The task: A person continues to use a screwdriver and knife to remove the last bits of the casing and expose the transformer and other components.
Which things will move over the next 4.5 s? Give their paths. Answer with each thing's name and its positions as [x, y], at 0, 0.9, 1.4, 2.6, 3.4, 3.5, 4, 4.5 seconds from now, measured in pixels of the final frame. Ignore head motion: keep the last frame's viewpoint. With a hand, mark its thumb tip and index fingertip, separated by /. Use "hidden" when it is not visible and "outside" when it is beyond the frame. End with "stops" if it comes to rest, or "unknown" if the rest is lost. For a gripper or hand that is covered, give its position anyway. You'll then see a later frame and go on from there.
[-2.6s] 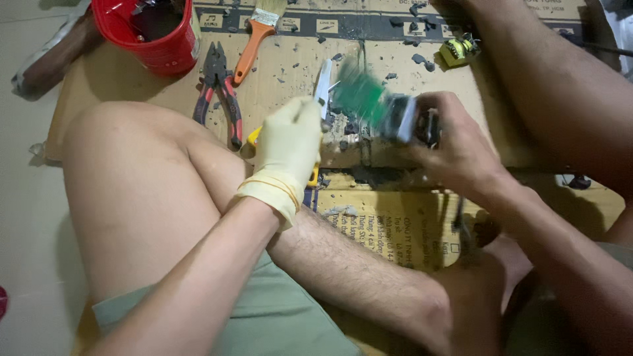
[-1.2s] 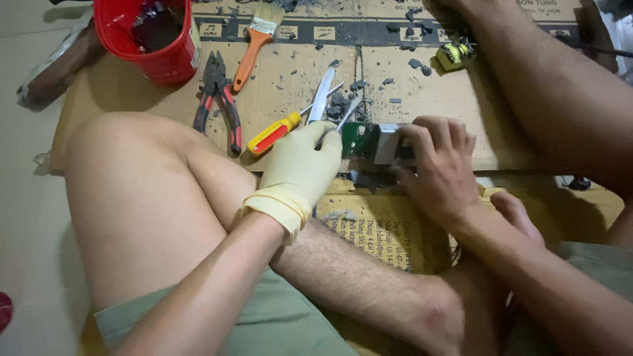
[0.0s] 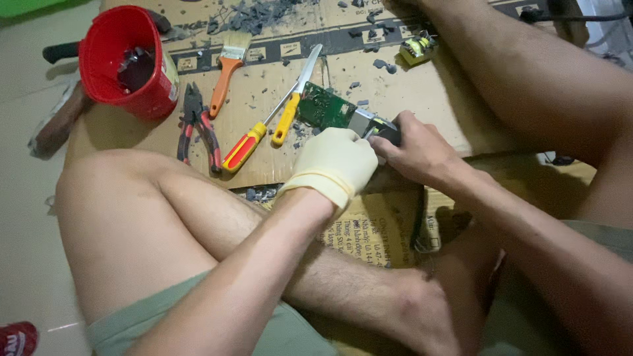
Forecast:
black power adapter with exposed green circuit board and cord: [359, 122] [380, 131] [352, 122] [329, 131] [370, 107] [371, 101] [370, 113] [367, 124]
flat screwdriver with orange and black handle: [367, 137] hidden hidden hidden hidden hidden [337, 132] [321, 145]
left hand: [361, 147]/[367, 155] [357, 170]/[355, 146] [406, 197]/[409, 169] [326, 180]/[323, 177] [386, 118]/[359, 160] [386, 102]/[363, 158] [334, 131]/[337, 126] [325, 140]/[328, 152]
right hand: [375, 142]/[394, 134] [374, 150]/[392, 143] [430, 161]/[428, 152] [335, 129]/[336, 148] [388, 93]/[361, 137] [394, 100]/[356, 141] [365, 94]/[360, 130] [375, 104]/[351, 155]

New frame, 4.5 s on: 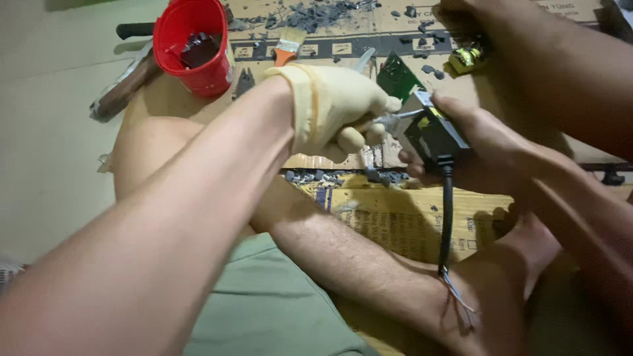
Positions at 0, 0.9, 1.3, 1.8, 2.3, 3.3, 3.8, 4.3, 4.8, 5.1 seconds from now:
black power adapter with exposed green circuit board and cord: [421, 114] [436, 105] [450, 95] [471, 73] [462, 89] [400, 118] [390, 121] [395, 114] [397, 107] [422, 118]
flat screwdriver with orange and black handle: [381, 123] [400, 112] [437, 106] [435, 109] [432, 112] [375, 114] [344, 133] [376, 144] [402, 120] [401, 122]
left hand: [384, 119]/[388, 128] [395, 105]/[401, 114] [420, 165]/[416, 153] [475, 92]/[437, 146] [436, 112]/[428, 134] [374, 126]/[367, 139] [351, 146]/[338, 154] [379, 149]/[372, 161] [405, 129]/[387, 143] [413, 120]/[396, 130]
right hand: [432, 95]/[399, 143] [436, 81]/[406, 125] [464, 76]/[441, 100] [500, 68]/[475, 92] [476, 70]/[446, 111] [372, 135]/[388, 133] [403, 127]/[400, 127] [449, 87]/[432, 117] [414, 123]/[418, 114] [411, 140]/[421, 118]

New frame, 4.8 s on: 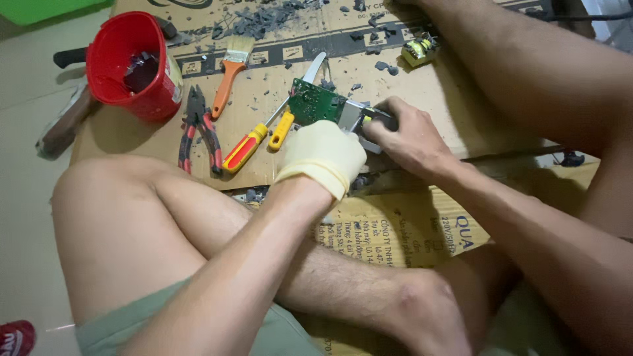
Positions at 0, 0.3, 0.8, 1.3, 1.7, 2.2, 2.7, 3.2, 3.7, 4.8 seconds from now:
black power adapter with exposed green circuit board and cord: [350, 114] [378, 121] [354, 106] [366, 114] [390, 92] [408, 68] [390, 87] [442, 51] [428, 62] [412, 70]
flat screwdriver with orange and black handle: [354, 129] [352, 131] [348, 136] [344, 140] [365, 125] [397, 100] [364, 112] [427, 86] [397, 93] [355, 110]
left hand: [356, 139]/[344, 152] [363, 128]/[351, 138] [363, 131]/[353, 136] [339, 134]/[345, 148] [388, 131]/[381, 146] [401, 108]/[393, 128] [359, 123]/[356, 138] [435, 91]/[416, 119] [384, 153]/[375, 113] [343, 88]/[349, 97]
right hand: [367, 129]/[374, 117] [369, 145]/[377, 121] [364, 148]/[382, 128] [375, 93]/[363, 143] [412, 67]/[367, 111] [448, 45]/[395, 75] [407, 56]/[363, 117] [482, 36]/[410, 71] [465, 44]/[392, 51] [443, 40]/[369, 68]

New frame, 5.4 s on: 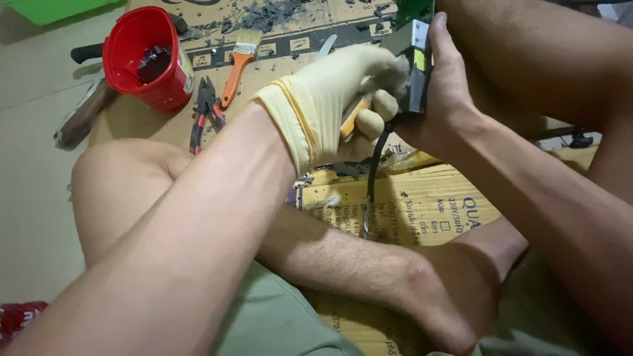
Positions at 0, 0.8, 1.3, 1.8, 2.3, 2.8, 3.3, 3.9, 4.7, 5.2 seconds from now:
black power adapter with exposed green circuit board and cord: [416, 44] [420, 52] [429, 57] [437, 51] [437, 48] [411, 61] [337, 111] [339, 105] [348, 149] [344, 153]
flat screwdriver with orange and black handle: [360, 111] [378, 79] [415, 74] [416, 71] [416, 68] [325, 123] [295, 131] [307, 137] [306, 158] [339, 130]
left hand: [410, 67]/[388, 84] [384, 87]/[369, 103] [405, 99]/[406, 123] [478, 36]/[448, 109] [413, 80]/[416, 120] [322, 127]/[329, 164] [302, 132]/[300, 156] [307, 140]/[304, 171] [313, 161]/[315, 170] [338, 135]/[328, 138]
right hand: [442, 15]/[394, 64] [446, 6]/[408, 43] [446, 30]/[411, 67] [470, 31]/[427, 62] [462, 12]/[422, 54] [392, 104]/[399, 99] [370, 109]/[331, 93] [349, 132]/[348, 85] [372, 167]/[375, 114] [368, 168]/[370, 116]

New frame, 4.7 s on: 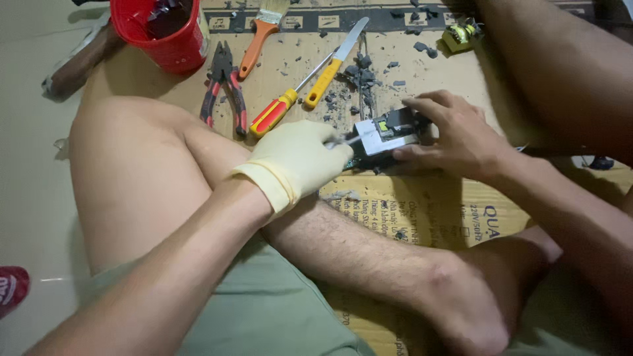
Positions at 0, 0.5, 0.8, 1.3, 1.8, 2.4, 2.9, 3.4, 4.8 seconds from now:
flat screwdriver with orange and black handle: [336, 143] [375, 118] hidden hidden hidden hidden hidden [361, 129] [357, 126]
left hand: [346, 148]/[341, 158] [375, 123]/[360, 126] [382, 87]/[360, 103] [367, 127]/[353, 130] [377, 122]/[372, 128] [370, 120]/[354, 127] [385, 127]/[373, 123] [361, 141]/[336, 139] [359, 131]/[344, 145]
right hand: [399, 162]/[407, 107] [392, 162]/[400, 109] [389, 164]/[397, 112] [386, 161]/[397, 116] [388, 160]/[399, 114] [389, 161]/[398, 112] [381, 172]/[396, 115] [379, 169]/[395, 115] [378, 168]/[394, 117]

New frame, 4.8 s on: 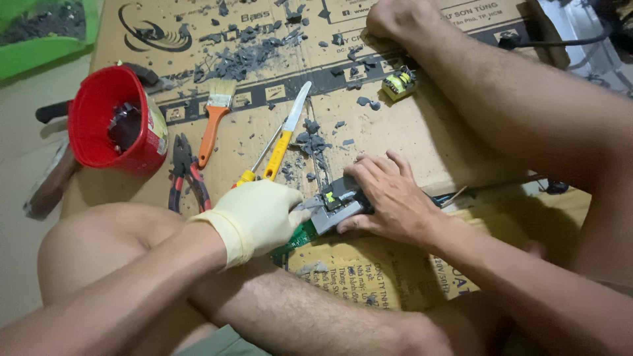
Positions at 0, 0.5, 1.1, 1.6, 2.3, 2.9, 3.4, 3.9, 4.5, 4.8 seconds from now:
flat screwdriver with orange and black handle: [305, 206] [317, 198] [293, 223] [315, 197] [314, 198] [312, 198] [319, 194] [309, 199] [298, 204] [293, 206]
left hand: [305, 213]/[298, 223] [316, 208]/[296, 206] [298, 233]/[296, 232] [294, 207]/[291, 197] [308, 215]/[303, 206] [309, 205]/[296, 214] [294, 211]/[284, 205] [329, 206]/[320, 203] [317, 205]/[317, 207] [299, 215]/[306, 212]
right hand: [336, 234]/[345, 178] [339, 235]/[350, 183] [343, 236]/[354, 182] [340, 233]/[351, 181] [337, 232]/[351, 183] [336, 234]/[353, 185] [336, 234]/[352, 183] [335, 236]/[352, 184] [334, 234]/[349, 181] [337, 240]/[354, 189]

